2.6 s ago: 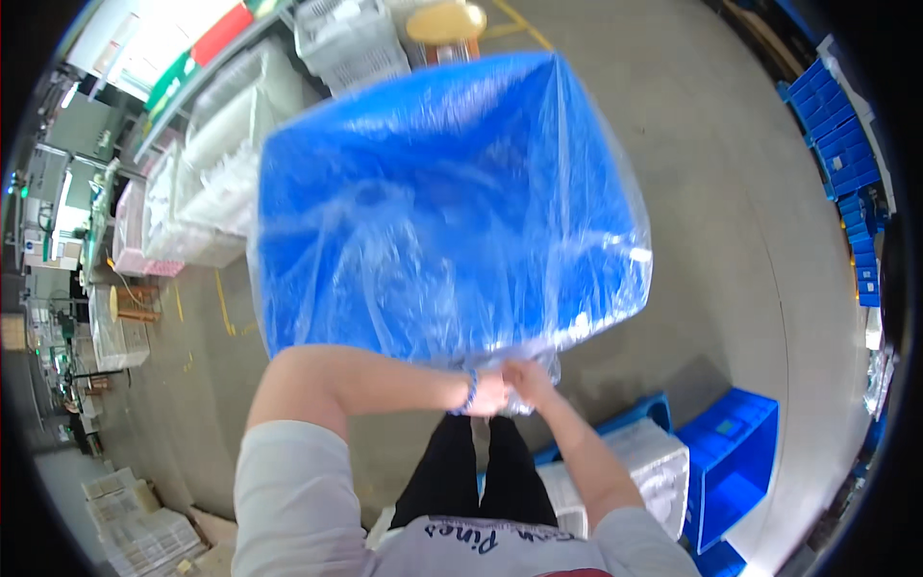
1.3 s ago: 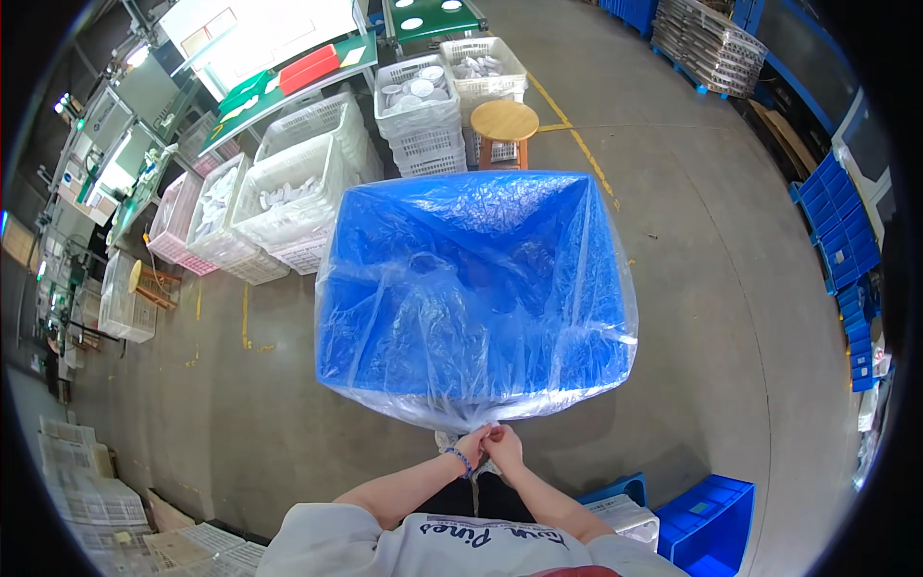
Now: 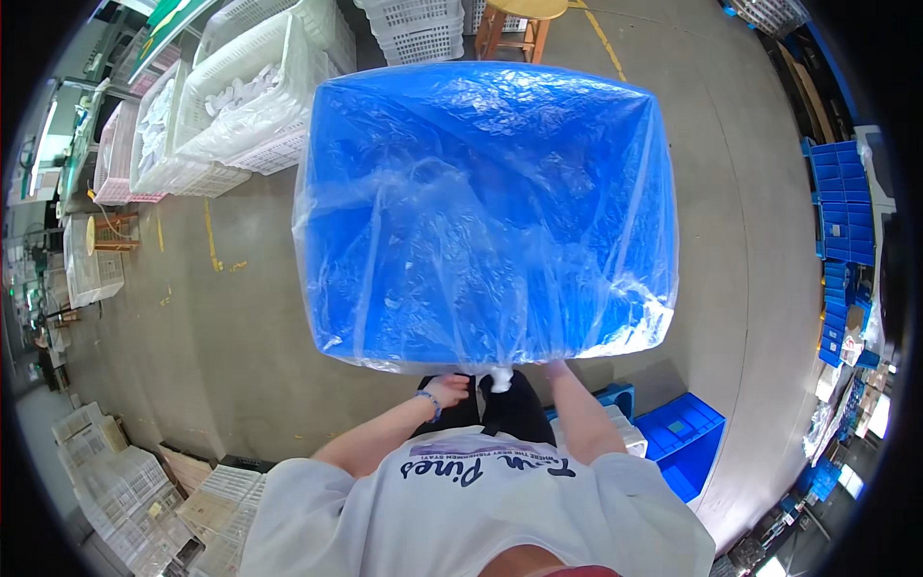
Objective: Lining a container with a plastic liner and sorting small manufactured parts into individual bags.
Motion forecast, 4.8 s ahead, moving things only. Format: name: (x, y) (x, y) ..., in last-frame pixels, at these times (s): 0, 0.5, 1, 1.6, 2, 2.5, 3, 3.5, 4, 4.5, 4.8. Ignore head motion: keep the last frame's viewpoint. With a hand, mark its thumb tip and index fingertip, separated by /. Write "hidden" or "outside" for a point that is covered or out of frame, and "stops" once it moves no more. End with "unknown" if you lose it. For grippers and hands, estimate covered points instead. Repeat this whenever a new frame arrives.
large blue plastic bin: (487, 219) (487, 219) (487, 219) (455, 202) (463, 206) (437, 245) (305, 353) (247, 436) (251, 492) (259, 470) (280, 504)
clear plastic liner: (487, 228) (477, 240) (465, 260) (455, 203) (464, 205) (437, 245) (308, 348) (247, 435) (252, 485) (259, 470) (281, 499)
left hand: (468, 396)/(471, 386) (423, 310)/(422, 292) (409, 280)/(397, 266) (346, 298)/(326, 274) (335, 330)/(325, 322) (355, 387)/(345, 379) (317, 474)/(315, 476) (328, 489)/(339, 491) (343, 478)/(365, 486) (353, 482)/(356, 470) (374, 527)/(385, 520)
right hand: (538, 336)/(529, 327) (529, 303)/(528, 293) (567, 252)/(567, 244) (642, 246)/(662, 220) (652, 245)/(661, 232) (619, 204)/(620, 182) (446, 241)/(441, 218) (309, 358)/(300, 345) (262, 430)/(250, 434) (223, 365)/(217, 352) (276, 416)/(270, 409)

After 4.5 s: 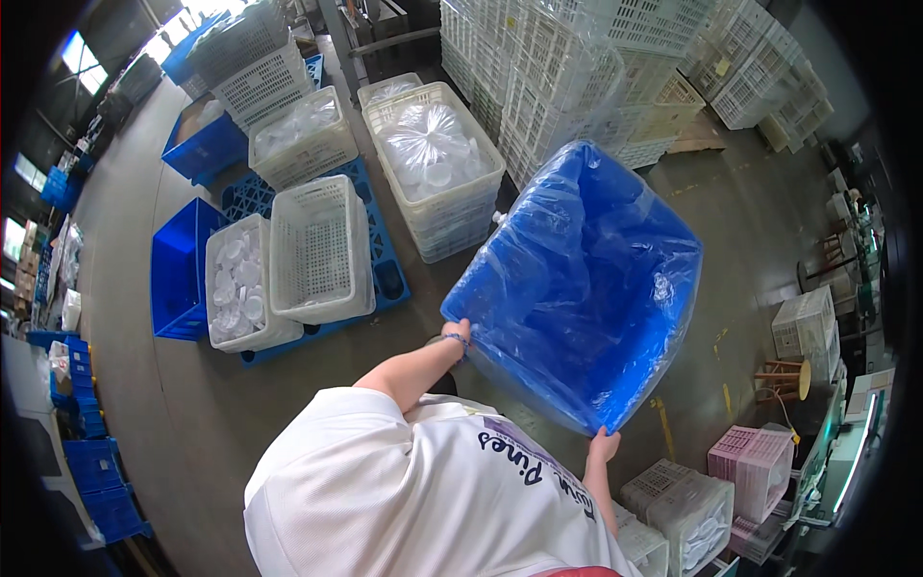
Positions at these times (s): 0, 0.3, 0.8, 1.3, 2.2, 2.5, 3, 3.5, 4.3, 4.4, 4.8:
large blue plastic bin: (580, 288) (558, 266) (560, 263) (537, 237) stops
clear plastic liner: (580, 288) (555, 261) (554, 251) (560, 208) stops
small white plastic sprue: hidden hidden hidden hidden (464, 518) (464, 518) (464, 518) (464, 518) (474, 571) outside outside
left hand: (461, 319)/(461, 329) (436, 247)/(427, 252) (441, 239)/(424, 228) (432, 249)/(436, 258) (588, 470)/(586, 467) (598, 513)/(595, 510) (565, 567)/(572, 573) outside (555, 574)/(561, 574) (550, 573)/(556, 573) (566, 570)/(568, 564)
right hand: (602, 423)/(609, 429) (541, 399)/(549, 401) (516, 388)/(526, 390) (503, 417)/(501, 420) (491, 564)/(489, 562) (459, 571)/(457, 569) outside (462, 516)/(456, 515) (470, 560)/(467, 558) outside outside

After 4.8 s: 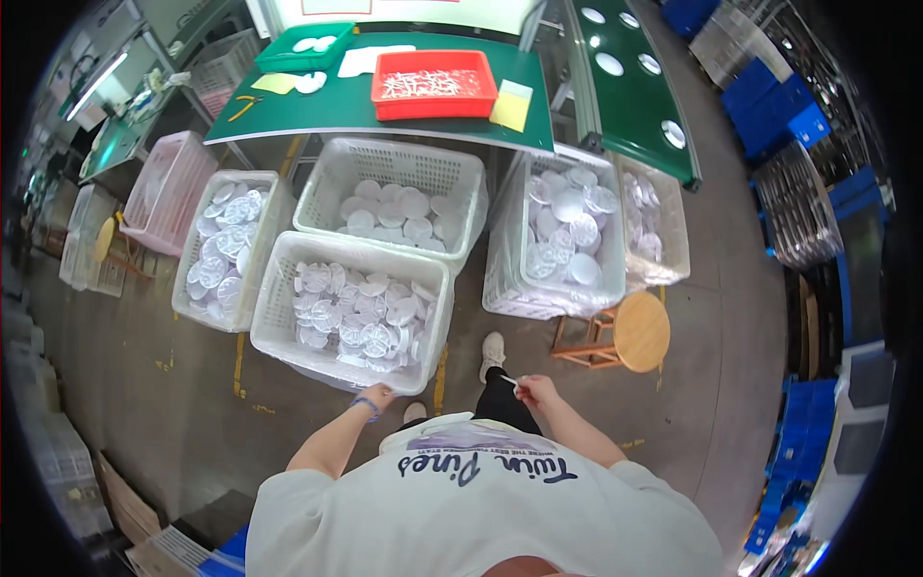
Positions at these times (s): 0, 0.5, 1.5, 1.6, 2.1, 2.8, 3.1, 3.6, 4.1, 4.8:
small white plastic sprue: (511, 381) (455, 51) hidden hidden hidden hidden hidden hidden hidden hidden
yellow-handled cutters: (245, 105) (245, 105) (245, 105) (245, 105) (245, 105) (245, 105) (245, 105) (245, 105) (254, 112) (192, 310)
left hand: (391, 395)/(387, 390) (443, 399)/(440, 395) (414, 397)/(412, 391) (381, 425)/(379, 421) (282, 478)/(287, 480) (221, 394)/(223, 394) (192, 369)/(196, 369) (190, 351)/(193, 351) (183, 406)/(186, 407) (188, 316)/(194, 326)
right hand: (519, 377)/(519, 381) (459, 123)/(450, 128) (515, 338)/(515, 341) (493, 350)/(494, 353) (369, 378)/(373, 380) (235, 296)/(233, 286) (243, 265)/(241, 247) (234, 169)/(233, 156) (261, 122)/(270, 119) (207, 329)/(212, 323)

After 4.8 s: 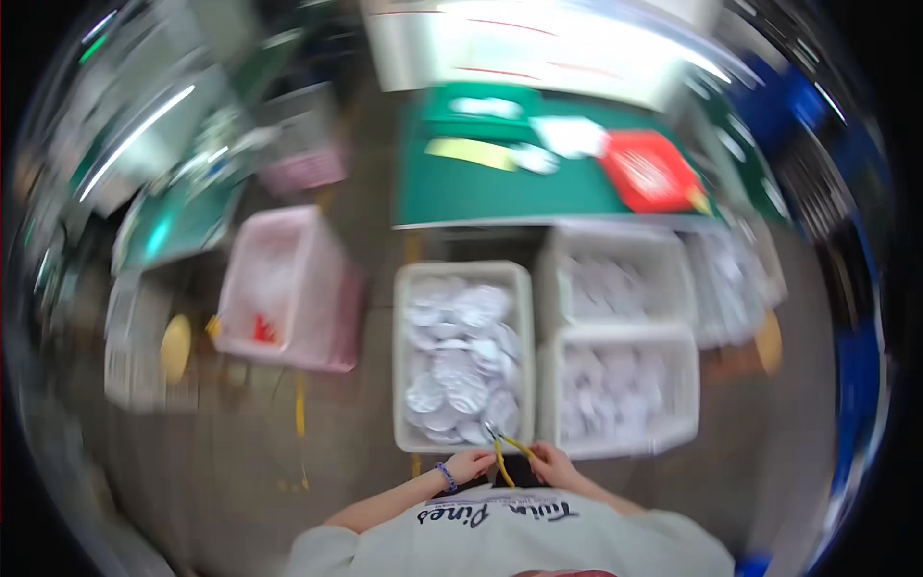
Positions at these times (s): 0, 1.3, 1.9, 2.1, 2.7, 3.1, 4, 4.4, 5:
yellow-handled cutters: (503, 449) (750, 469) (774, 367) (770, 314) (761, 268) (762, 263) (760, 269) (775, 217) (779, 312)
white notched plastic disc: (773, 199) (773, 199) (773, 199) (773, 199) (773, 199) (773, 199) (773, 199) (772, 205) (778, 330)
left hand: (497, 457)/(501, 464) (708, 457)/(705, 460) (729, 384)/(727, 384) (728, 390)/(726, 390) (756, 384)/(752, 387) (764, 368)/(759, 370) (736, 391)/(733, 393) (750, 350)/(746, 348) (778, 334)/(772, 327)
right hand: (530, 460)/(526, 452) (730, 480)/(733, 472) (767, 379)/(769, 370) (765, 321)/(765, 312) (758, 274)/(758, 271) (759, 269)/(759, 267) (758, 274)/(758, 266) (776, 217)/(780, 209) (777, 320)/(772, 319)

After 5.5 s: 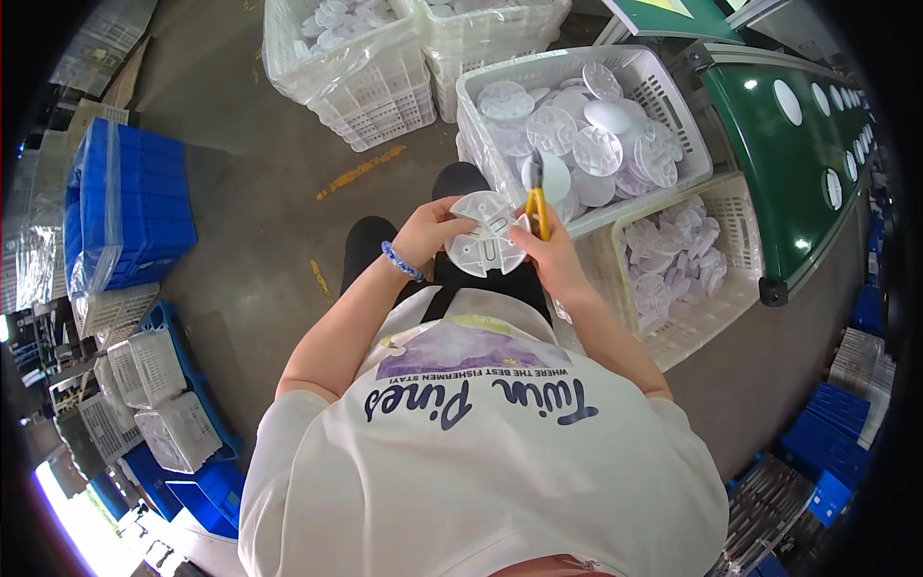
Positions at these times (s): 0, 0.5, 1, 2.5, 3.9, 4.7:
yellow-handled cutters: (537, 202) (557, 166) (598, 164) (545, 185) (500, 288) (487, 258)
white notched plastic disc: (485, 234) (497, 171) (535, 165) (498, 211) (454, 258) (464, 255)
left hand: (472, 224)/(482, 209) (457, 220)/(459, 247) (376, 203)/(380, 222) (294, 225)/(286, 211) (442, 252)/(441, 221) (456, 266)/(452, 219)
right hand: (517, 230)/(519, 219) (519, 183)/(536, 168) (556, 177)/(570, 162) (518, 210)/(530, 195) (505, 294)/(506, 262) (508, 280)/(501, 239)

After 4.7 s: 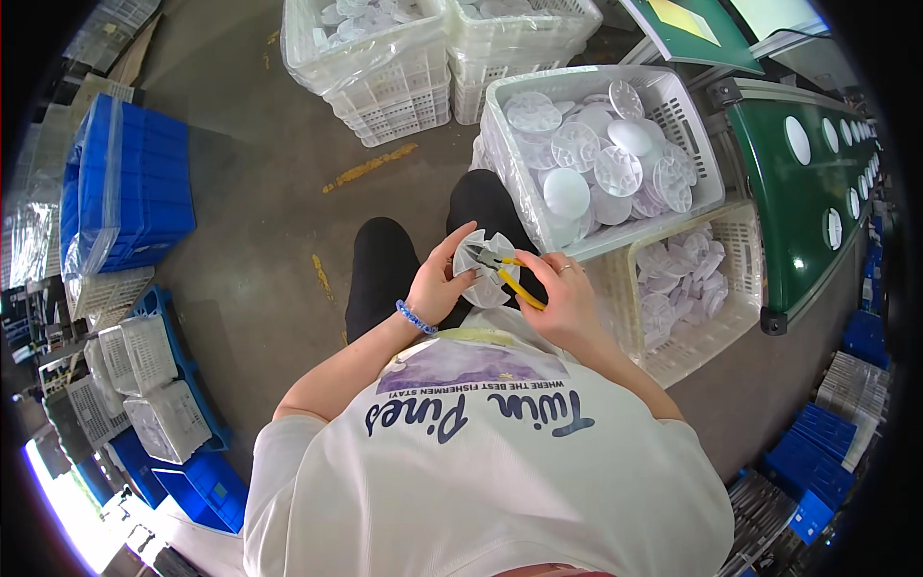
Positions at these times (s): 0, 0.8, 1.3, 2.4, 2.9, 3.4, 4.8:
yellow-handled cutters: (511, 274) (499, 271) (497, 275) (518, 263) (518, 247) (524, 251) (499, 280)
left hand: (476, 278)/(475, 230) (465, 284)/(467, 234) (465, 257)/(470, 237) (454, 250)/(471, 226) (472, 239)/(491, 236) (471, 256)/(486, 237) (469, 248)/(470, 242)
right hand: (529, 297)/(526, 256) (522, 295)/(517, 252) (517, 299)/(512, 262) (536, 285)/(534, 250) (510, 271)/(511, 252) (523, 284)/(533, 240) (513, 303)/(512, 266)

